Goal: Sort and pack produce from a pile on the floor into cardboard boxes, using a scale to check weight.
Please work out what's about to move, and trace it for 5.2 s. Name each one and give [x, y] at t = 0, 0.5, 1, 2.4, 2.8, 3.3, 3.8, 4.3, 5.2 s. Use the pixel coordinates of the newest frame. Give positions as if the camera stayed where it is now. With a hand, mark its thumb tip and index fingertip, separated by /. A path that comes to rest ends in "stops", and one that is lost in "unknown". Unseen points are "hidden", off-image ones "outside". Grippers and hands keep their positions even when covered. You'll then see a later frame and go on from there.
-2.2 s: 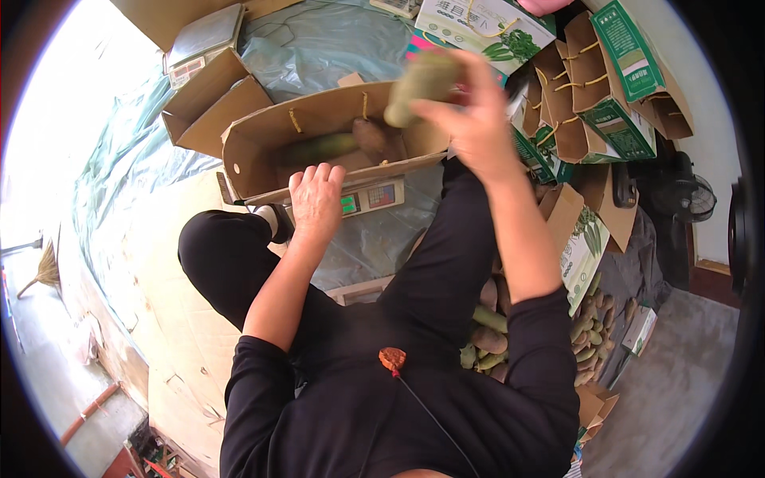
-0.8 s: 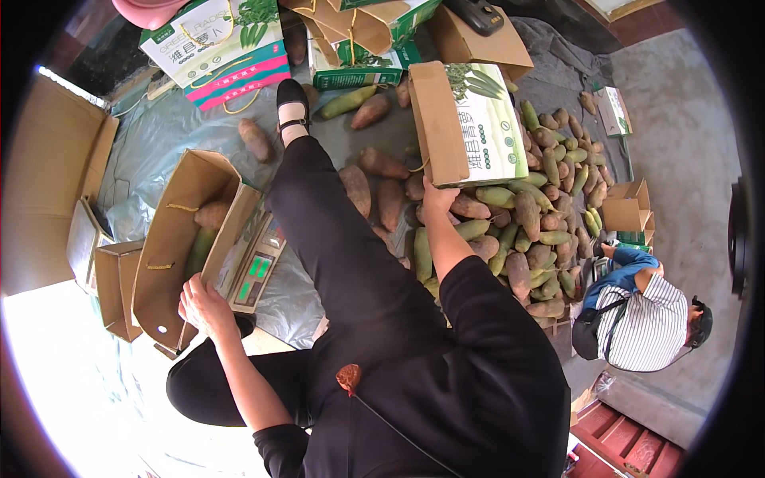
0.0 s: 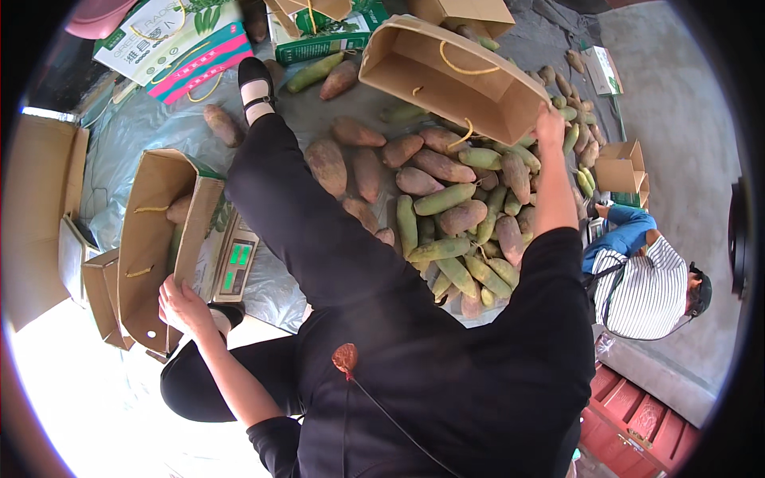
white and green printed cardboard gift box: [452, 81] [430, 99] [397, 89] stops
large plump brown radish: [461, 216] [461, 216] [452, 218] [115, 198] [176, 264] [178, 258] stops
left hand: [182, 284]/[172, 275] [182, 276]/[171, 268] [176, 289]/[164, 281] [200, 282]/[191, 270] [203, 281]/[195, 270] [193, 279]/[188, 268] [198, 280]/[186, 270] [189, 279]/[177, 271] [191, 282]/[181, 274]
right hand: [542, 104]/[539, 111] [499, 103]/[520, 97] [461, 202]/[477, 219] [161, 198]/[119, 144] [199, 251]/[166, 243] [159, 254]/[137, 240] [225, 99]/[216, 90] [294, 123]/[286, 116] [450, 189]/[455, 200]

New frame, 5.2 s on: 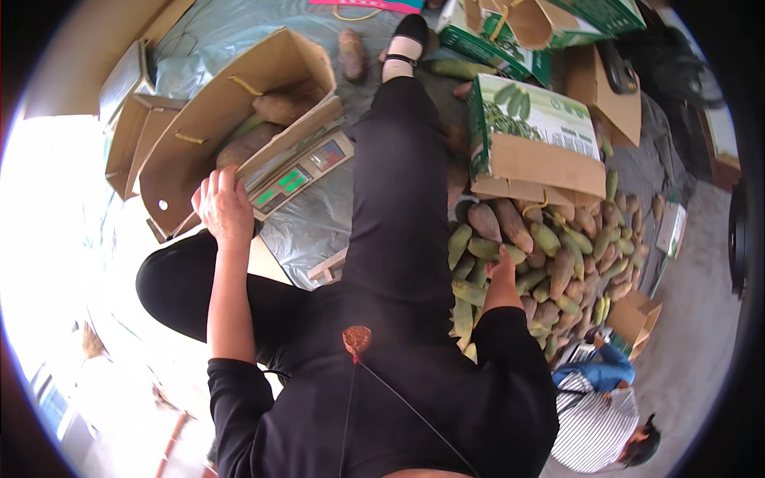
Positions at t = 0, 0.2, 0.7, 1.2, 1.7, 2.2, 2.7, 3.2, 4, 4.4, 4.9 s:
green radish with a thin root tail: [495, 251] [495, 252] [520, 222] [487, 44] [235, 111] [246, 121] [258, 130] [268, 138] stops
yellowish green radish: [469, 293] [469, 293] [469, 293] [469, 293] [469, 293] [469, 293] [469, 293] [464, 274] [536, 177] [331, 35] [268, 112]
left hand: [240, 182]/[234, 167] [239, 183]/[235, 169] [244, 178]/[240, 165] [242, 177]/[244, 164] [249, 175]/[243, 161] [239, 174]/[234, 162] [236, 178]/[229, 162] [225, 201]/[203, 165] [222, 211]/[201, 186] stops
right hand: [501, 242]/[498, 253] [502, 243]/[498, 256] [501, 240]/[521, 226] [481, 92]/[517, 37] [279, 102]/[237, 83] [459, 155]/[455, 143] [464, 281]/[463, 269] [469, 285]/[468, 269] [554, 181]/[586, 151] [330, 52]/outside [255, 114]/[233, 79]

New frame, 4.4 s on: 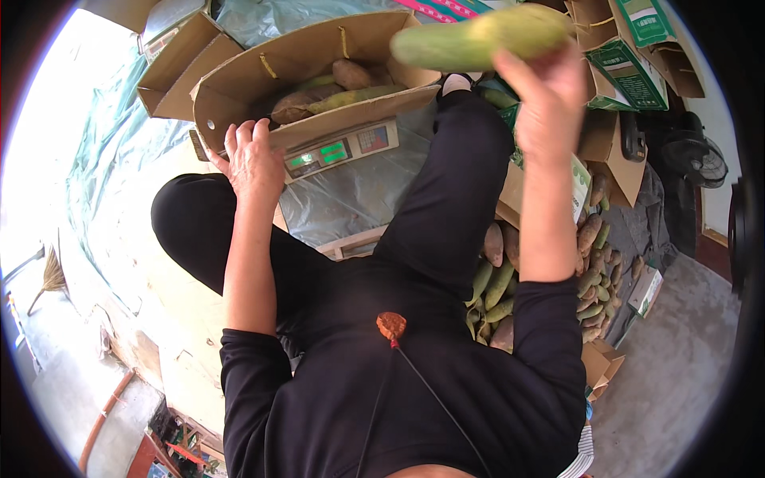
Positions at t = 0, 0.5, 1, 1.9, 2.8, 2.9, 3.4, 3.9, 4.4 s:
yellowish green radish: [480, 39] [363, 75] stops
long dark green radish: [483, 274] [483, 274] [483, 274] [483, 274] [461, 243] [466, 246] [491, 241] [548, 83] [272, 87]
left hand: [274, 153]/[263, 122] [275, 149]/[266, 120] [274, 148]/[263, 120] [276, 139]/[262, 111] [280, 134]/[271, 116] [281, 131]/[274, 117] [282, 123]/[274, 114] [276, 122]/[271, 115] [265, 125]/[265, 122]
right hand: [501, 54]/[531, 21] [390, 66]/[388, 28] [529, 189]/[531, 178] [454, 273]/[457, 271] [443, 249]/[464, 245] [445, 254]/[463, 249] [480, 250]/[494, 242] [535, 106]/[564, 58] [273, 87]/[251, 65]

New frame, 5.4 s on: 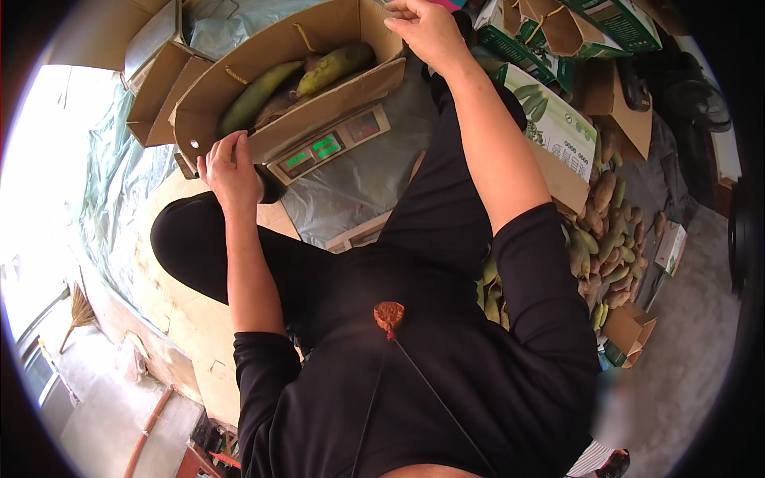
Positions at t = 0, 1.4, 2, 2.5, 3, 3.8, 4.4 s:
left hand: [242, 136]/[242, 133] [204, 383]/[256, 286] [184, 420]/[208, 298] [173, 424]/[195, 279] [187, 413]/[204, 254] [253, 388]/[250, 233] [89, 278]/[107, 180]
right hand: [388, 17]/[392, 4] [386, 15]/[389, 3] [384, 14]/[387, 3] [384, 14]/[387, 2] [386, 14]/[388, 3] [388, 12]/[393, 0] [398, 28]/[404, 17]

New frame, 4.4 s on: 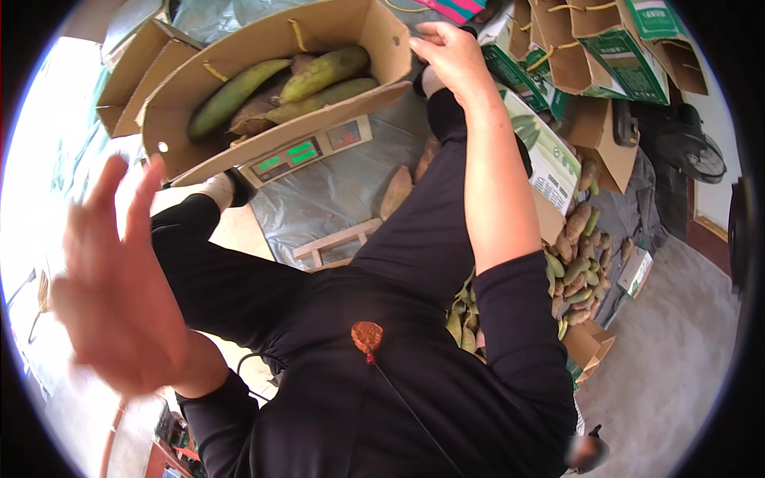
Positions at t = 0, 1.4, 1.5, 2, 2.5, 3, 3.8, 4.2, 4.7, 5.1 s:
cardboard gift box with yellow rope handles: [275, 91] [213, 100] [173, 113] [134, 280] [245, 352] [230, 355] hidden hidden hidden hidden
white and green printed cardboard gift box: [544, 165] [544, 165] [544, 165] [544, 165] [544, 165] [544, 165] [544, 165] [544, 165] [537, 185] [592, 211]
left hand: [79, 384]/[69, 295] [144, 145]/[145, 147] [126, 163]/[127, 160] [146, 334]/[149, 333] [184, 358]/[183, 353] [167, 328]/[161, 322] [243, 263]/[242, 255] [230, 279]/[232, 276] [190, 234]/[191, 225] [130, 155]/[128, 133]
right hand: [412, 43]/[420, 29] outside outside [133, 223]/[135, 174] [230, 324]/[236, 315] [163, 296]/[158, 290] [546, 186]/[553, 183] [512, 205]/[500, 206] [534, 194]/[534, 190] [589, 227]/[591, 223]

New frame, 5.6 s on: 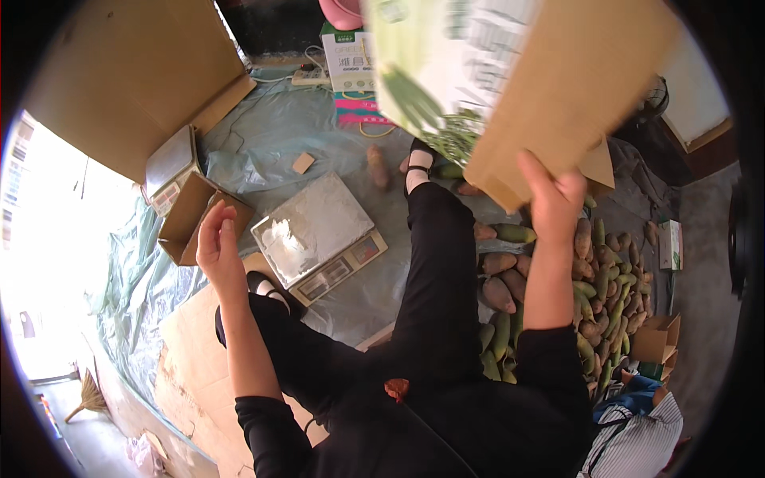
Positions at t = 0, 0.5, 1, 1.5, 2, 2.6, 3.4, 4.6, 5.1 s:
white and green printed cardboard gift box: [514, 84] [301, 182] [299, 212] stops
reddish brown oblong radish: hidden hidden hidden [470, 267] [467, 267] [459, 255] [470, 182] hidden hidden
left hand: [226, 221]/[222, 204] [189, 250]/[179, 238] [229, 238]/[226, 226] [273, 241]/[264, 219] [274, 263]/[274, 249] [275, 267]/[277, 255] [287, 265]/[291, 253] stops
right hand: [527, 154]/[524, 142] [326, 220]/[323, 214] [352, 200]/[346, 180] [481, 246]/[481, 240] [459, 280]/[468, 278] [442, 273]/[458, 273] [476, 210]/[479, 188] [361, 177]/[357, 160] [471, 225]/[474, 217]

